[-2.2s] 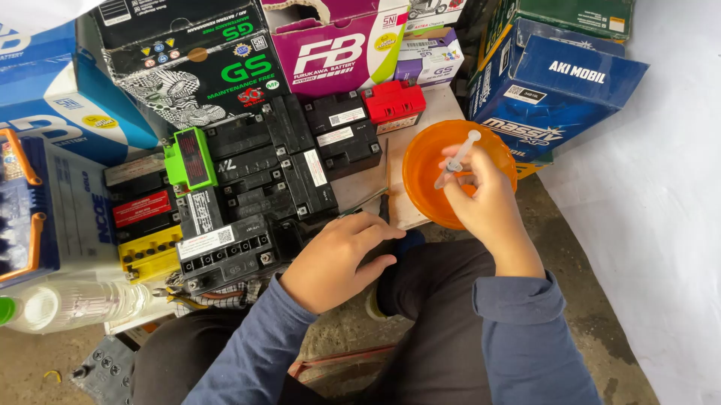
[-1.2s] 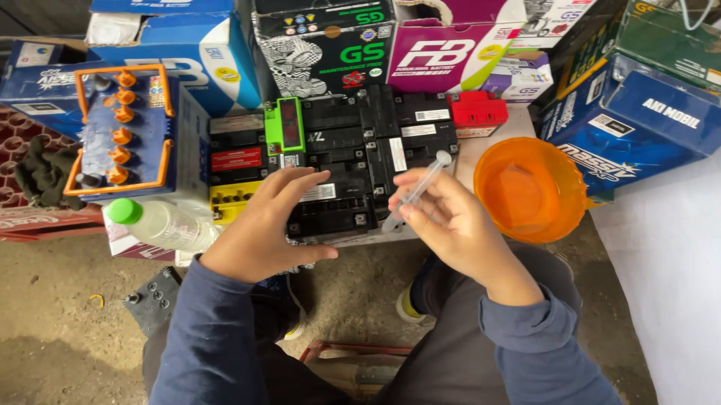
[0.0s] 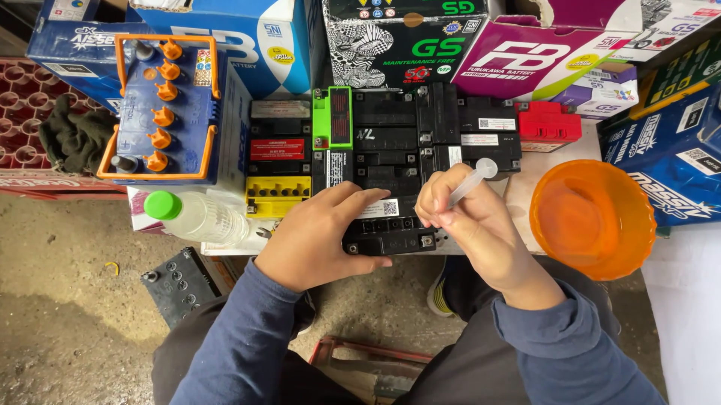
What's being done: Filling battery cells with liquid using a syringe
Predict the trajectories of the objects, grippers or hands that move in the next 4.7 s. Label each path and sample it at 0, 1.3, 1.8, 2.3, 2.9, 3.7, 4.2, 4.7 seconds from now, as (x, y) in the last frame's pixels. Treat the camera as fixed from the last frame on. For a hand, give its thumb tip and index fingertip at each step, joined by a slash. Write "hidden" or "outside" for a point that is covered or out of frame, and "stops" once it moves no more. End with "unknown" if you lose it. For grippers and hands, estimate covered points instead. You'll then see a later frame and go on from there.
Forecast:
clear plastic syringe: (462, 191) (461, 206) (456, 213) stops
black battery with open cells and white QR label: (385, 226) (392, 225) (396, 227) stops
right hand: (440, 218)/(441, 208) (437, 226)/(431, 222) (469, 228)/(477, 185) (478, 223)/(486, 184) (477, 222)/(485, 182) (479, 222)/(476, 186) stops

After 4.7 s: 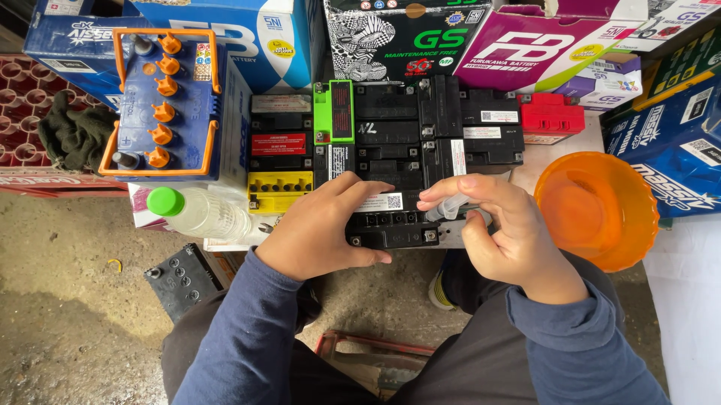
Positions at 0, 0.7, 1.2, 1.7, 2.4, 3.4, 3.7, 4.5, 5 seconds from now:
clear plastic syringe: (448, 208) (449, 207) (449, 207) (449, 207) (449, 206) (444, 193) (451, 194) (465, 195) (470, 198)
black battery with open cells and white QR label: (392, 220) (392, 221) (392, 221) (392, 221) (392, 220) (380, 211) (384, 213) (391, 214) (393, 213)
left hand: (380, 262)/(387, 187) (379, 262)/(388, 188) (379, 262)/(388, 188) (380, 263)/(387, 188) (381, 262)/(388, 187) (351, 251)/(358, 171) (355, 253)/(358, 170) (373, 254)/(372, 179) (368, 254)/(373, 180)
right hand: (471, 220)/(463, 183) (475, 221)/(459, 181) (476, 219)/(463, 179) (476, 220)/(464, 181) (469, 218)/(460, 178) (413, 249)/(419, 148) (418, 245)/(407, 185) (419, 253)/(412, 165) (443, 219)/(452, 146)

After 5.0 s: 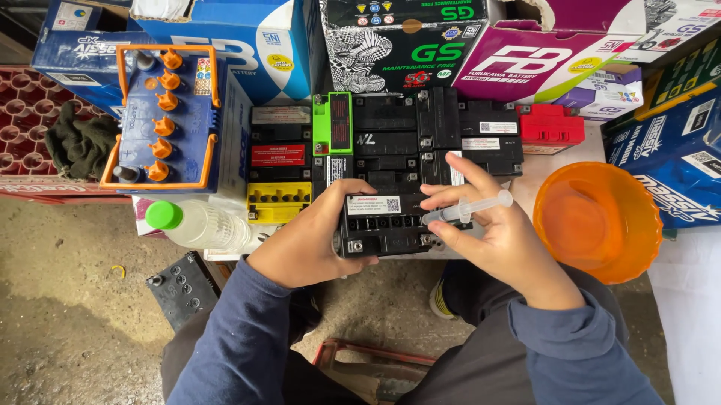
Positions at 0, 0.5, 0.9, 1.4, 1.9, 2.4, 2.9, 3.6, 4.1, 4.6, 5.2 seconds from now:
right hand: (437, 230)/(445, 159) (453, 229)/(523, 176) (454, 228)/(490, 180) (456, 227)/(489, 177) (456, 226)/(488, 176) (455, 226)/(484, 176) (456, 226)/(481, 177) (455, 225)/(477, 177) stops

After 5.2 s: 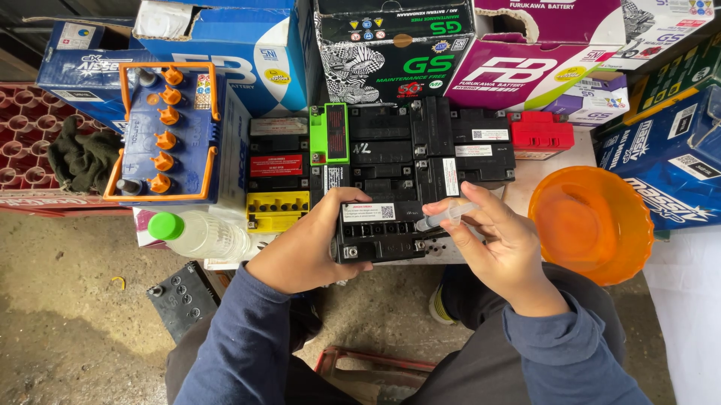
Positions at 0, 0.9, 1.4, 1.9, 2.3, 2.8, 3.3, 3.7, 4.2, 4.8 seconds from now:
right hand: (447, 227)/(463, 182) (446, 228)/(461, 182) (446, 228)/(459, 182) (445, 226)/(458, 181) (447, 225)/(456, 182) (448, 223)/(452, 184) (447, 223)/(450, 184) (447, 221)/(450, 182) (446, 220)/(448, 184) (446, 222)/(446, 189)

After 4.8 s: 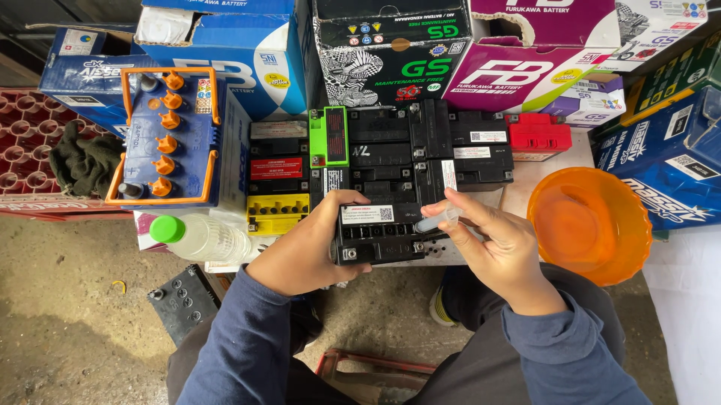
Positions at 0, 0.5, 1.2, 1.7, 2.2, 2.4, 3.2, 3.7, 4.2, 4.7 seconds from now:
right hand: (445, 222)/(444, 190) (442, 225)/(444, 192) (453, 218)/(433, 212) (447, 226)/(431, 214) (457, 220)/(431, 216) (459, 213)/(431, 218) (466, 209)/(432, 218) (469, 204)/(431, 217) (473, 199)/(430, 216) (449, 211)/(445, 192)

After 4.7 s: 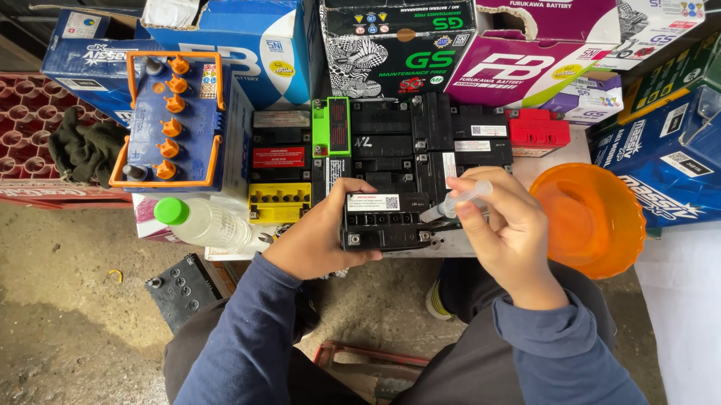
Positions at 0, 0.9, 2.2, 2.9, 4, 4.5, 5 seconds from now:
clear plastic syringe: (454, 204) (458, 204) (458, 202) (458, 198) (465, 191) (475, 183) (464, 184)
right hand: (456, 203)/(451, 185) (461, 198)/(472, 199) (431, 229)/(438, 188) (437, 224)/(429, 190) (435, 220)/(433, 210) (442, 215)/(442, 197) (430, 218)/(429, 194)

